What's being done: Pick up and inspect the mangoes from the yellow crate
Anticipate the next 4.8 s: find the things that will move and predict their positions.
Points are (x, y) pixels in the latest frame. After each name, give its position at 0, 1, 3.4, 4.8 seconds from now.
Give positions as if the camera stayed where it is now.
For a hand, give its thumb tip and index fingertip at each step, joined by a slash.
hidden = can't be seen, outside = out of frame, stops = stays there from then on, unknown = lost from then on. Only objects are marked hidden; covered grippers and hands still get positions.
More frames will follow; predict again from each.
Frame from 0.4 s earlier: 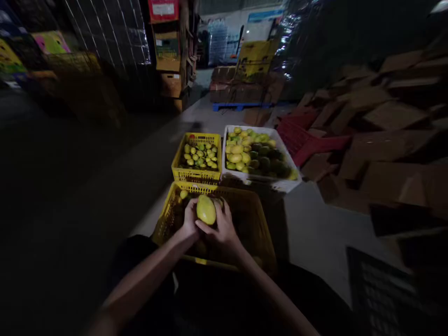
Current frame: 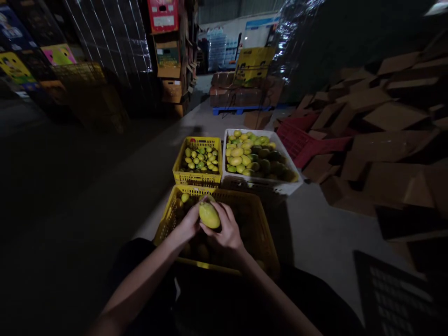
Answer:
large yellow-green mango: (209, 215) (229, 208) (258, 217) (292, 177)
small green mango: hidden (204, 203) (211, 171) hidden
left hand: (209, 195)/(209, 200) (197, 190)/(210, 203) (185, 191)/(185, 193) (194, 236)/(194, 230)
right hand: (205, 222)/(211, 202) (236, 197)/(227, 198) (256, 211)/(252, 207) unknown

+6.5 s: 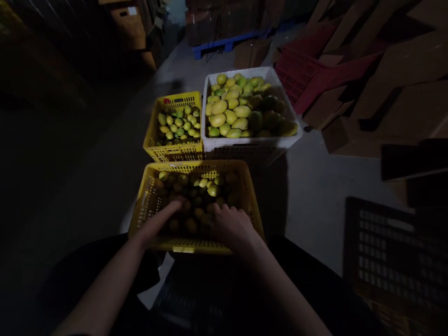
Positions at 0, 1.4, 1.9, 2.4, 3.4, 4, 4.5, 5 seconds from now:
large yellow mango: hidden (220, 177) (202, 192) (196, 192) (189, 197) (171, 177) (167, 174) (178, 189)
dull green mango: hidden hidden (154, 180) (160, 193) (159, 196) (144, 181) (137, 180) (164, 189)
right hand: (212, 221)/(215, 211) (229, 165)/(217, 167) (195, 197)/(203, 180) (194, 198)/(196, 188) (179, 214)/(196, 184) (160, 193)/(180, 166) (158, 191)/(173, 159) (179, 168)/(175, 192)

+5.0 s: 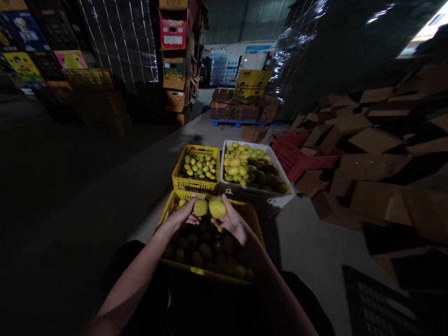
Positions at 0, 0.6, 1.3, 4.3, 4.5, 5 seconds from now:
large yellow mango: (218, 207) (226, 211) hidden (221, 213) (217, 210) (218, 207)
dull green mango: (200, 207) (209, 210) (207, 206) (201, 213) (199, 208) (200, 204)
left hand: (197, 195)/(204, 211) (208, 197)/(211, 218) (201, 196)/(212, 214) (193, 190)/(202, 187) (191, 194)/(200, 190) (194, 196)/(198, 194)
right hand: (221, 193)/(214, 209) (230, 197)/(220, 210) unknown

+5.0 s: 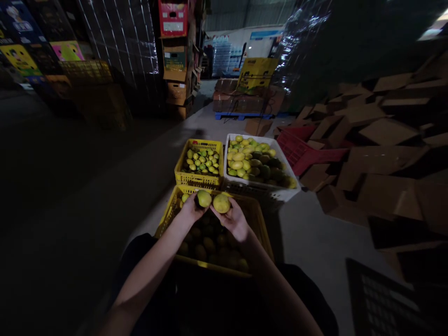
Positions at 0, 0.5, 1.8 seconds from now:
large yellow mango: (222, 203) (224, 202) (227, 190)
dull green mango: (204, 199) (203, 197) (203, 185)
left hand: (198, 191)/(202, 189) (195, 189)/(203, 189) (209, 191)/(198, 180)
right hand: (227, 197)/(224, 194) (229, 197)/(222, 194) (219, 199)/(236, 190)

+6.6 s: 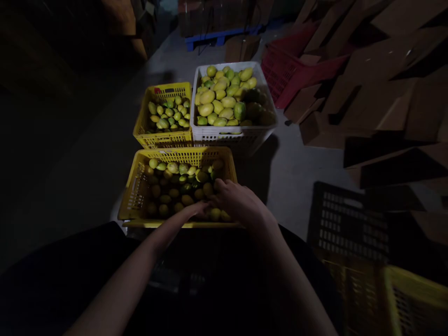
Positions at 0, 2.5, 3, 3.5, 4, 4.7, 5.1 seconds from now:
plump yellow-green mango: hidden (153, 187) (156, 187) (153, 187) (143, 188) (144, 189) (146, 194)
small yellow mango: hidden (192, 188) (185, 186) (174, 187) (169, 188) (150, 175) (143, 169)
right hand: (216, 196)/(217, 190) (188, 175)/(189, 175) (186, 167)/(176, 174) (171, 168)/(166, 174) (168, 169)/(161, 183) (136, 204)/(134, 170) (144, 202)/(143, 178)

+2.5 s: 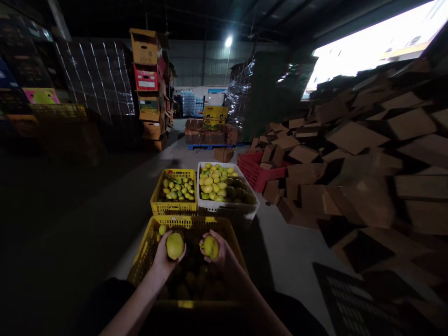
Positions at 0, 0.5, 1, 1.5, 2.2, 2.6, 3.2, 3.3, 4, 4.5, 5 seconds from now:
plump yellow-green mango: (175, 245) (177, 247) (175, 245) (173, 242) (176, 242) (177, 247) (198, 224) (195, 225) (196, 225) (197, 228) (194, 235)
small yellow mango: (211, 246) (206, 243) (199, 242) (200, 240) (181, 231) (172, 227) (178, 229) (175, 227) (176, 225) (179, 227) (178, 233)
left hand: (174, 231)/(173, 232) (175, 233)/(176, 234) (172, 232)/(174, 234) (172, 228)/(173, 228) (170, 228)/(173, 229) (163, 220)/(176, 221) (183, 235)/(178, 228) (182, 235)/(172, 226) (176, 231)/(174, 221) (172, 225)/(176, 222) (179, 228)/(181, 227)
right hand: (209, 234)/(207, 236) (206, 227)/(200, 232) (198, 227)/(192, 232) (200, 225)/(194, 236) (170, 255)/(172, 225) (173, 255)/(178, 232) (193, 231)/(200, 216) (192, 233)/(197, 216) (195, 234)/(200, 220) (204, 223)/(196, 224) (194, 227)/(192, 231)

